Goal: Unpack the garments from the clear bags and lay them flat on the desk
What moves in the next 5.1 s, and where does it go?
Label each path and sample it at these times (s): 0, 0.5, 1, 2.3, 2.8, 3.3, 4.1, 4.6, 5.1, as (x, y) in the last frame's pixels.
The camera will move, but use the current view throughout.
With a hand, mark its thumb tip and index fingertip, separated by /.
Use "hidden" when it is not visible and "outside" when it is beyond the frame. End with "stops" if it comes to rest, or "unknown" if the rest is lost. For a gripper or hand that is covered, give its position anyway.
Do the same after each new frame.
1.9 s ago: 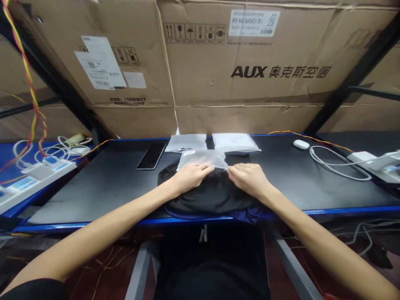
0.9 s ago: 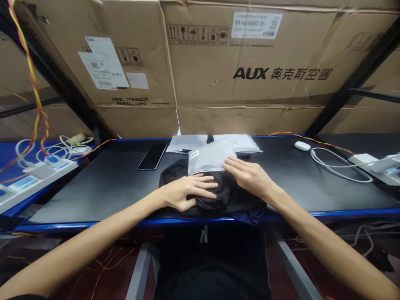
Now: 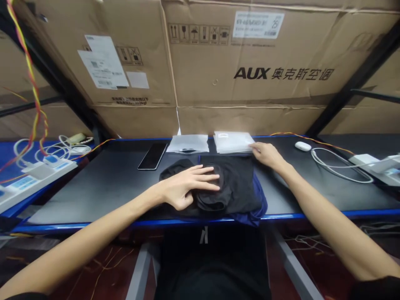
black garment: (212, 188) (218, 185) (227, 172) (232, 171) (225, 167) (216, 175) (208, 177) (212, 178) (213, 178)
left hand: (186, 198)/(219, 191) (192, 184)/(217, 184) (223, 182)/(224, 170) (245, 185)/(241, 164) (226, 157)/(221, 163) (197, 176)/(200, 166) (178, 164)/(171, 170) (181, 166)/(185, 157) (181, 169)/(182, 170)
right hand: (255, 150)/(247, 147) (242, 172)/(235, 164) (248, 173)/(237, 166) (253, 175)/(245, 167) (242, 175)/(236, 167) (244, 176)/(237, 168) (244, 177)/(237, 169) (245, 176)/(238, 170) (253, 172)/(245, 170)

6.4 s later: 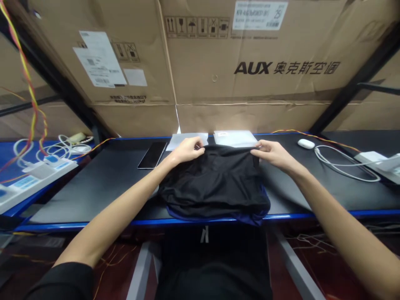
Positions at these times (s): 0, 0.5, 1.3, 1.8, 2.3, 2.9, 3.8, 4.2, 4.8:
black garment: (217, 177) (217, 180) (215, 183) (210, 192) stops
clear plastic bag: (186, 139) (186, 139) (186, 139) (186, 139) (190, 141) (209, 165) (199, 168) stops
left hand: (203, 150)/(202, 150) (208, 155)/(208, 150) (209, 190)/(210, 168) (190, 157)/(196, 146) (188, 147)/(195, 143) (209, 174)/(219, 166) (181, 182)/(183, 182) stops
right hand: (250, 152)/(252, 152) (245, 155)/(244, 149) (225, 189)/(221, 168) (226, 188)/(222, 168) (226, 187)/(222, 169) (236, 184)/(232, 169) (214, 179)/(210, 174) (195, 181)/(194, 183) (217, 178)/(216, 179)

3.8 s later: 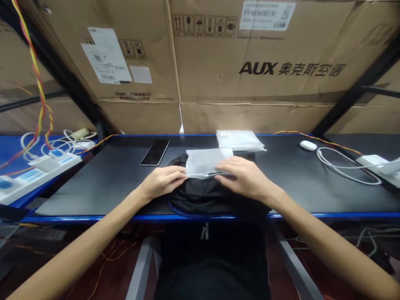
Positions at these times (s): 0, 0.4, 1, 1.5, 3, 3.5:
left hand: (184, 179)/(186, 179) (184, 179)/(188, 180) (184, 179)/(186, 180) (181, 171)/(183, 173) (210, 175)/(222, 171) (209, 177)/(220, 171)
right hand: (217, 176)/(213, 172) (197, 179)/(196, 180) (220, 176)/(218, 177) (238, 173)/(237, 176) (235, 172)/(235, 176) (234, 174)/(235, 177)

